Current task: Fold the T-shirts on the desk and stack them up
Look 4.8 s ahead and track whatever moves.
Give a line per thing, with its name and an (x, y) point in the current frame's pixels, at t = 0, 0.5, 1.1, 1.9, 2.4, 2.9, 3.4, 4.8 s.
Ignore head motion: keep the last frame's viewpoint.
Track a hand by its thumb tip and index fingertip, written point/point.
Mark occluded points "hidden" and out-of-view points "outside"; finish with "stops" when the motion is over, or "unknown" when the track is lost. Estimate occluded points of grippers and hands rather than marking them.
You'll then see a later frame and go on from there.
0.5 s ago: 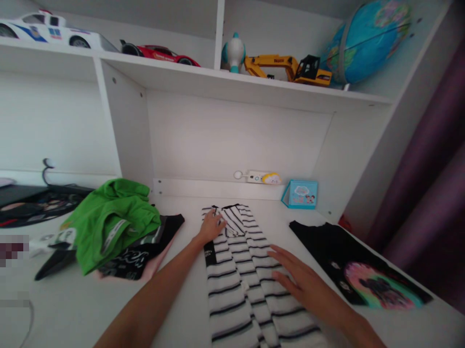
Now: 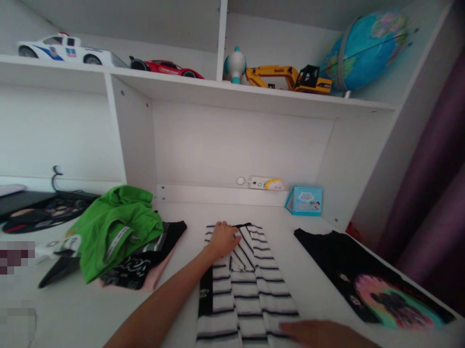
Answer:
white T-shirt with black stripes: (245, 285) (244, 283) (243, 281) (246, 277) (251, 288) (259, 305) (245, 267) (253, 269)
left hand: (242, 237)/(240, 233) (248, 249)/(245, 234) (240, 243)/(231, 224) (252, 253)/(250, 238) unknown

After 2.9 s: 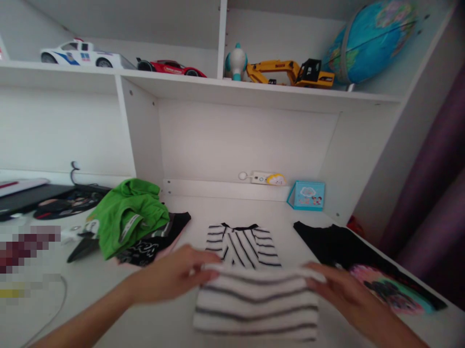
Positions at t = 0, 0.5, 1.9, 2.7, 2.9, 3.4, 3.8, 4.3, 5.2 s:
white T-shirt with black stripes: (251, 280) (243, 254) (248, 253) (256, 266) (255, 265) (264, 277) (327, 240) (359, 263) (358, 261)
left hand: (213, 262)/(218, 258) (215, 228)/(216, 226) (258, 309)/(256, 297) (229, 249)/(226, 230) (223, 256)/(221, 250) (236, 266)/(232, 267) (299, 240)/(288, 218) (334, 261)/(323, 246) (144, 206)/(140, 197)
right hand: (299, 264)/(286, 259) (264, 231)/(264, 232) (277, 268)/(271, 263) (275, 252)/(278, 241) (284, 259)/(286, 255) (286, 256)/(284, 257) (343, 226)/(335, 222) (362, 248)/(365, 237) (280, 253)/(277, 247)

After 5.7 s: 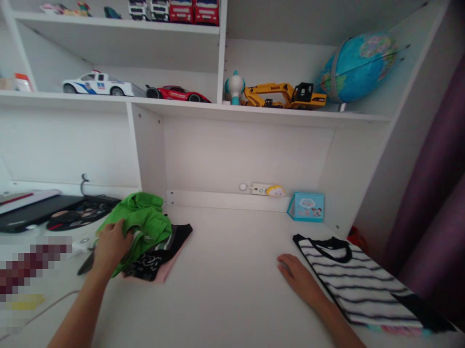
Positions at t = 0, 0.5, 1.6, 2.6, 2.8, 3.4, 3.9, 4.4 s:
green printed T-shirt: (137, 228) (135, 226) (168, 219) (249, 267) (248, 265) (247, 263) (244, 266) (242, 249)
left hand: (130, 229)/(123, 222) (131, 228)/(127, 222) (183, 231)/(197, 217) (224, 298)/(244, 285) (223, 293)/(242, 281) (221, 294)/(235, 281) (208, 323)/(218, 282) (225, 231)/(222, 230)
right hand: (281, 266)/(278, 261) (279, 266)/(276, 260) (274, 272)/(276, 262) (277, 271)/(275, 259) (276, 271)/(276, 260) (276, 271)/(276, 259) (260, 298)/(258, 280) (264, 231)/(261, 219)

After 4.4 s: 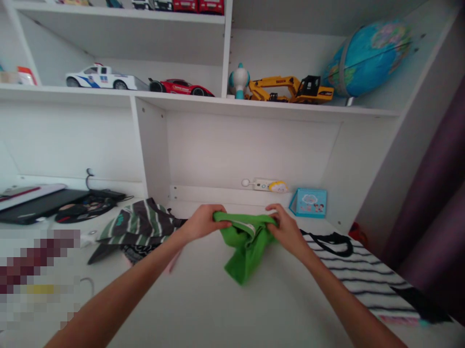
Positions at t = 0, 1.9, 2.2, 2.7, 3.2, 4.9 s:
green printed T-shirt: (247, 242) (301, 241) (262, 269) (246, 286) (246, 278) (263, 276)
left hand: (230, 224)/(227, 224) (186, 92)/(179, 106) (207, 172)/(205, 171) (228, 260)/(225, 242) (232, 246)/(228, 231) (229, 196)/(229, 200)
right hand: (267, 225)/(265, 214) (426, 120)/(409, 114) (309, 177)/(308, 174) (258, 259)/(259, 243) (258, 247)/(260, 234) unknown

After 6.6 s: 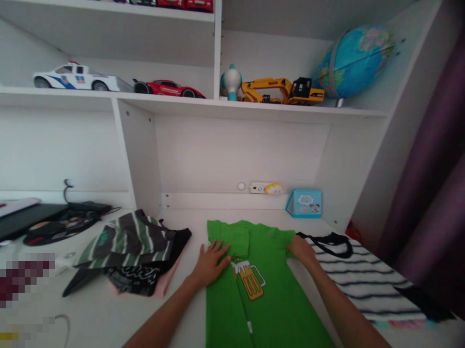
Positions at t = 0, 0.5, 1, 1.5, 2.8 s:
green printed T-shirt: (256, 283) (256, 285) (255, 285) (244, 291) (238, 282)
right hand: (285, 243)/(289, 244) (287, 243)/(291, 245) (285, 230)/(283, 219) (227, 253)/(224, 245) (271, 338)/(258, 303)

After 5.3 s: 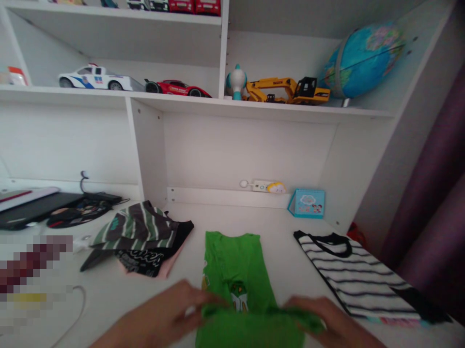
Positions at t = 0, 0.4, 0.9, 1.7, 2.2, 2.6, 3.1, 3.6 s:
green printed T-shirt: (240, 295) (235, 268) (235, 268) (242, 266) (237, 267) (228, 285) (229, 281) (233, 275)
left hand: (203, 312)/(216, 301) (216, 239)/(213, 243) (212, 240)/(211, 231) (235, 276)/(239, 256) (224, 248)/(225, 237) (241, 268)/(239, 248) (228, 246)/(230, 231) (220, 260)/(217, 241)
right hand: (301, 319)/(282, 298) (252, 238)/(251, 238) (252, 240)/(254, 238) (263, 253)/(254, 244) (254, 294)/(253, 281) (244, 285)/(245, 260) (240, 298)/(252, 273) (245, 257)/(249, 242)

